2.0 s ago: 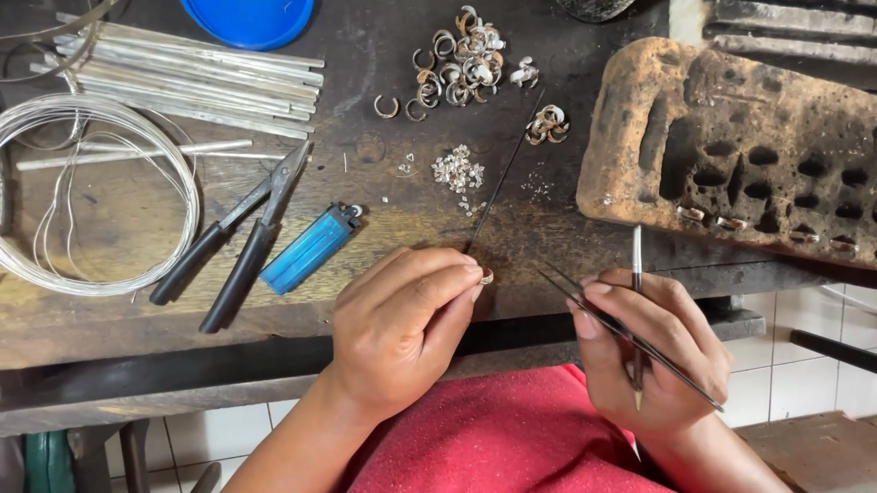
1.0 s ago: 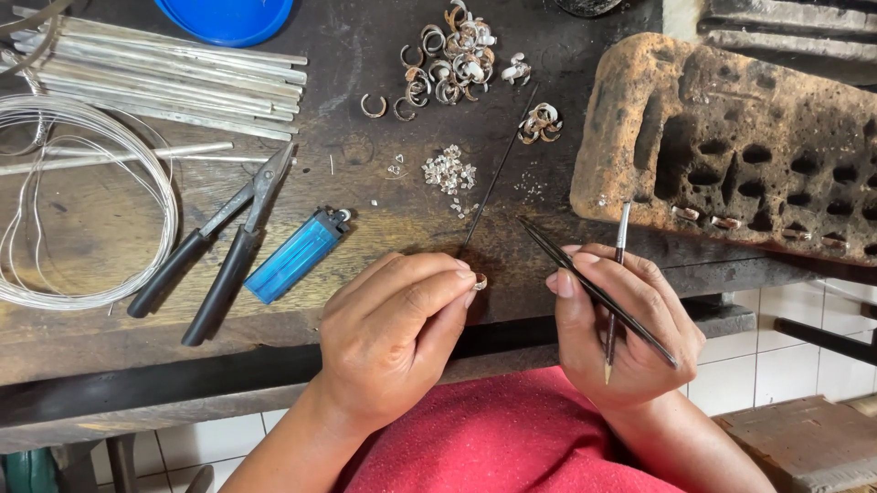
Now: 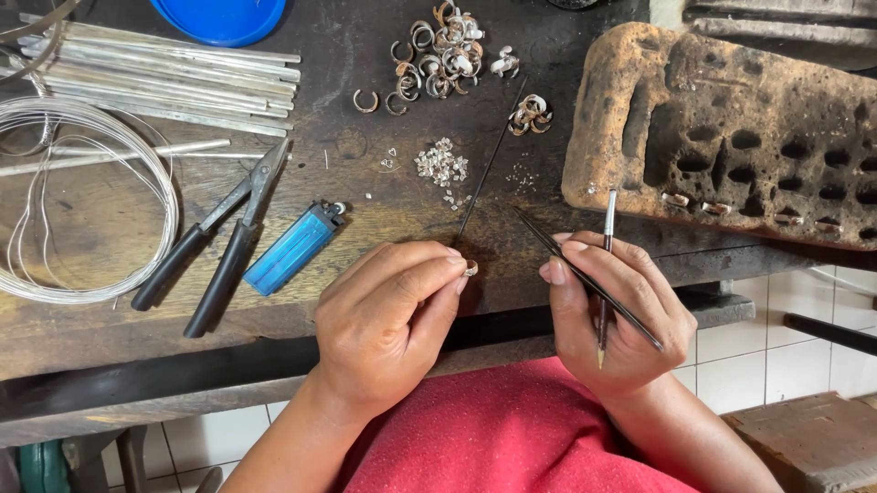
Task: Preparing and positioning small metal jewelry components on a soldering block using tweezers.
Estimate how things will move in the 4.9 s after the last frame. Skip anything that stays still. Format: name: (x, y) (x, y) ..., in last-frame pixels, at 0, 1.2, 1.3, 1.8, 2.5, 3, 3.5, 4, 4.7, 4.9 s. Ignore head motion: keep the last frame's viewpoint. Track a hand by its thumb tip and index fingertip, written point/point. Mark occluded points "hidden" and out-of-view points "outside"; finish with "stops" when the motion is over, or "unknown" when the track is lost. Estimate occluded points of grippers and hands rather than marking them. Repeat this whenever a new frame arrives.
metal tweezers: (591, 282) (599, 283) (600, 285) (603, 286) (595, 307) (589, 310) (596, 273) (578, 252) (601, 294) (597, 306)
thin brush with white end: (606, 278) (620, 282) (620, 285) (619, 285) (619, 299) (612, 302) (618, 272) (598, 257) (613, 285) (621, 300)
right hand: (559, 261)/(569, 247) (578, 266)/(584, 248) (579, 270)/(587, 252) (577, 267)/(584, 253) (574, 300)/(578, 287) (563, 304)/(571, 289) (572, 252)/(584, 238) (556, 233)/(567, 223) (568, 268)/(576, 257) (574, 301)/(586, 286)

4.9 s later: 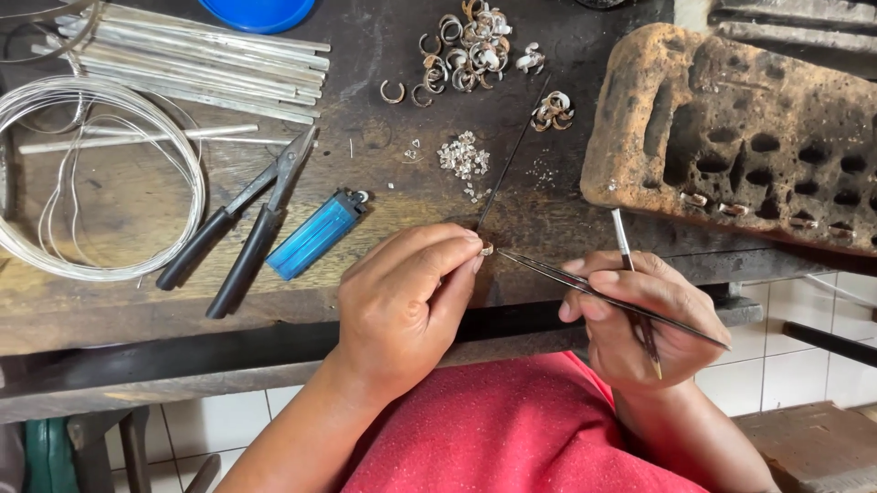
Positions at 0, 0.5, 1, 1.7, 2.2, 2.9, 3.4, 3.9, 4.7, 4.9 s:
metal tweezers: (612, 300) (604, 302) (607, 304) (567, 235) (557, 235) (564, 225) (562, 228) (561, 229) (556, 234) (567, 244)
thin brush with white end: (637, 294) (629, 294) (633, 296) (582, 229) (576, 233) (582, 224) (580, 228) (578, 228) (571, 232) (580, 237)
small open metal ring: (486, 249) (489, 251) (489, 251) (478, 292) (478, 289) (481, 284) (481, 284) (479, 282) stops
left hand: (475, 252)/(477, 246) (477, 252)/(480, 246) (478, 253)/(481, 247) (469, 294)/(469, 295) (471, 289)/(469, 286) (472, 284)/(470, 282) (472, 284)/(470, 282) (472, 282)/(468, 279) stops
right hand: (590, 294)/(603, 280) (582, 293)/(588, 283) (586, 296)/(594, 282) (534, 213)/(538, 202) (528, 215)/(531, 205) (537, 206)/(545, 193) (532, 211)/(540, 197) (533, 210)/(538, 196) (526, 217)/(533, 204) (533, 223)/(539, 213)

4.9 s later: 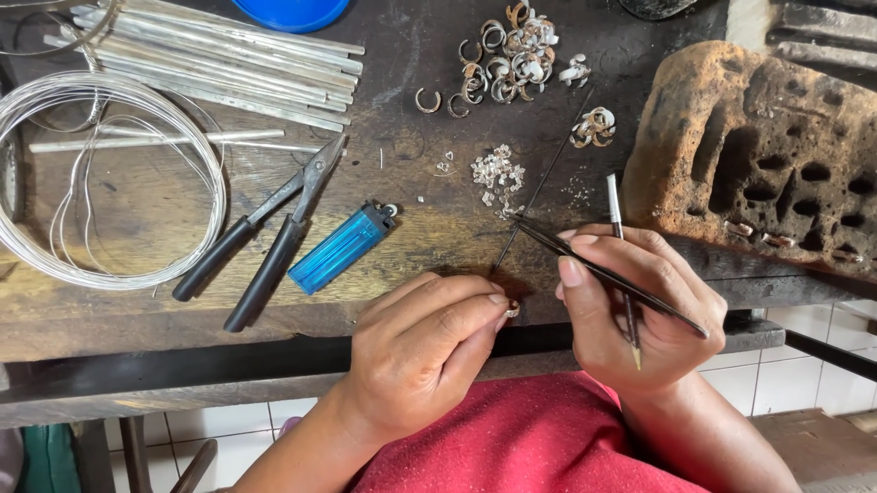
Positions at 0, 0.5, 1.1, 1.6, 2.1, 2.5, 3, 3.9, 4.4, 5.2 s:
metal tweezers: (610, 277) (572, 247) (586, 259) (580, 256) (578, 256) (637, 340) (658, 336) (663, 344) (642, 337) (638, 335)
thin brush with white end: (625, 271) (594, 242) (605, 256) (600, 253) (597, 252) (653, 328) (669, 326) (688, 333) (669, 325) (666, 322)
small open metal ring: (513, 311) (511, 308) (510, 309) (511, 309) (509, 309) (512, 302) (515, 298) (515, 290) stops
left hand: (505, 310)/(501, 308) (502, 307)/(500, 307) (500, 309)/(498, 307) (501, 308)/(501, 306) (500, 307)/(500, 306) (499, 304)/(501, 298) (502, 298)/(504, 296) (501, 289)/(506, 289) stops
right hand: (574, 253)/(580, 242) (546, 225)/(550, 213) (555, 239)/(560, 223) (549, 233)/(553, 222) (547, 232)/(553, 221) (596, 317)/(602, 312) (617, 318)/(621, 316) (630, 332)/(636, 321) (612, 321)/(619, 317) (607, 323)/(616, 315)

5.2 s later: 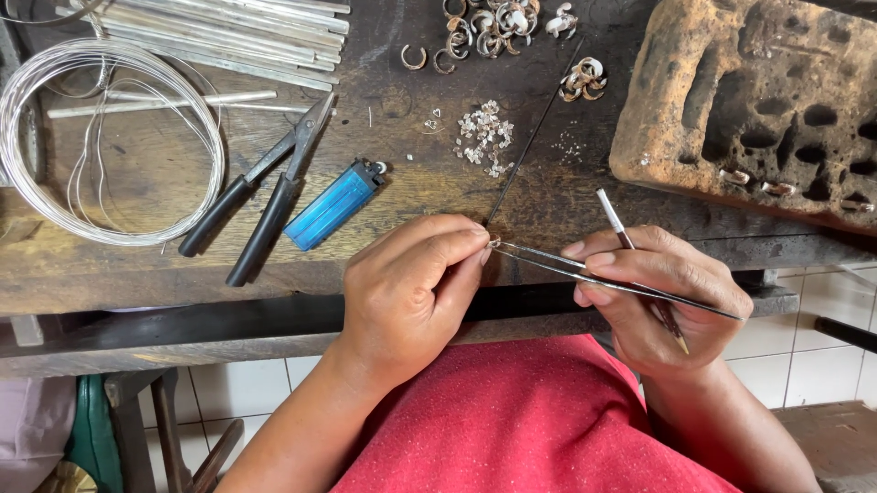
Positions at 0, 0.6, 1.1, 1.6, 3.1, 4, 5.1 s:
metal tweezers: (617, 285) (618, 285) (619, 286) (619, 288) (674, 335) (625, 283) (623, 286)
thin brush with white end: (644, 271) (643, 272) (644, 273) (644, 274) (694, 316) (651, 278) (649, 279)
small open metal ring: (495, 242) (494, 242) (495, 241) (494, 243) (497, 261) stops
left hand: (480, 242)/(484, 239) (482, 241)/(482, 239) (481, 243)/(483, 237) (481, 244)/(483, 239) (484, 260)/(486, 258) stops
right hand: (587, 275)/(594, 266) (586, 275)/(594, 266) (589, 275)/(595, 268) (587, 276)/(595, 267) (649, 338)/(634, 296) (608, 300)/(608, 262) (606, 299)/(606, 265)

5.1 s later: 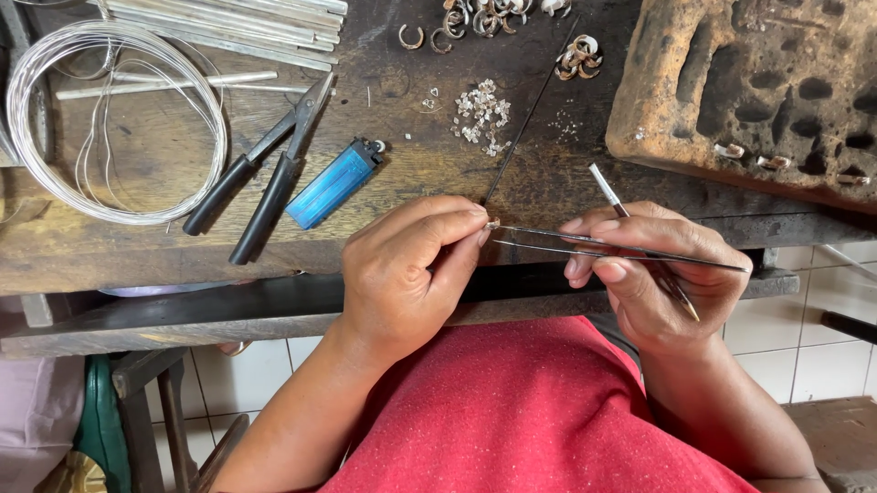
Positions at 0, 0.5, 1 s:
metal tweezers: (619, 252) (620, 252) (657, 318)
thin brush with white end: (645, 244) (647, 244) (658, 296)
right hand: (603, 265)/(602, 232) (604, 268)/(598, 233) (629, 314)/(591, 289)

